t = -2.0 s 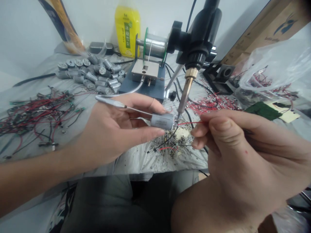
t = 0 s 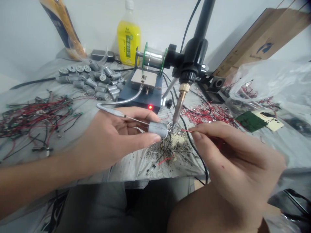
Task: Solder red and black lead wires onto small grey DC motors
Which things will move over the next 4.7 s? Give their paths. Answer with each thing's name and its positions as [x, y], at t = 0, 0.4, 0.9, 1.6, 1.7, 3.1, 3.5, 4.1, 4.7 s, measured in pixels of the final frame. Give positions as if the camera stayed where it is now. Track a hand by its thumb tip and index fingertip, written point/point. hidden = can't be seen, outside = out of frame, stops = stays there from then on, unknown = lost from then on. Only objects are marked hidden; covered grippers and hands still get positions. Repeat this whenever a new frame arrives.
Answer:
right hand: [195, 134]/[192, 136] [196, 135]/[194, 139] [192, 139]/[187, 141] [192, 138]/[188, 141] [192, 138]/[187, 140] [195, 130]/[187, 140] [196, 132]/[189, 143] stops

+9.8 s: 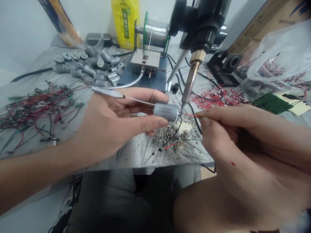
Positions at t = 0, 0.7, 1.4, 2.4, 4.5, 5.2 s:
right hand: [211, 120]/[197, 126] [207, 117]/[197, 127] [203, 118]/[196, 125] [202, 119]/[198, 129] [203, 122]/[195, 132] [205, 123]/[197, 129]

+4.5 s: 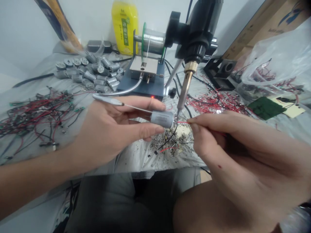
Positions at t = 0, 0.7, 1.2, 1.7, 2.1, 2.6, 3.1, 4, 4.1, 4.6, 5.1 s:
small grey DC motor with black lead: [162, 119] [161, 119] [153, 134] [153, 137] [153, 137] [155, 135] [161, 117] [165, 114] stops
red lead wire: [184, 122] [183, 119] [194, 121] [219, 127] [227, 127] [217, 121] [199, 115] [196, 117] [195, 117] [192, 120] [191, 120]
flexible metal solder feed tube: [96, 96] [96, 96] [96, 96] [101, 93] [89, 68] [88, 71] stops
left hand: [168, 128]/[164, 108] [167, 128]/[164, 110] [155, 141]/[160, 135] [102, 102]/[112, 95] [71, 66]/[83, 55] [148, 136]/[153, 134] [164, 125]/[166, 112] [167, 124]/[173, 105] [166, 125]/[173, 104] [167, 124]/[177, 105] [164, 123]/[178, 106]
right hand: [198, 126]/[191, 136] [200, 127]/[193, 133] [208, 128]/[203, 124] [212, 138]/[212, 120] [247, 139]/[245, 141] [236, 127]/[230, 130] [220, 120]/[211, 122] [211, 119]/[206, 131] [210, 120]/[206, 131] [207, 121]/[199, 130] [204, 121]/[197, 128]

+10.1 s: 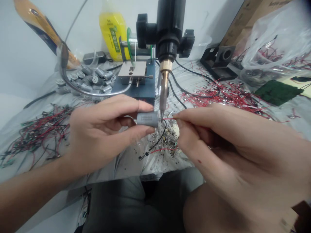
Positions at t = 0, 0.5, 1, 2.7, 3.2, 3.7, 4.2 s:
red lead wire: [169, 118] [169, 119] [171, 120] [236, 113] outside hidden hidden
red lead wire: hidden hidden hidden hidden hidden [223, 114] [252, 86]
right hand: [182, 121]/[176, 130] [180, 122]/[176, 134] [185, 122]/[177, 134] [243, 116]/[231, 117] [302, 50]/outside [218, 116]/[222, 112] [262, 90]/[254, 91]

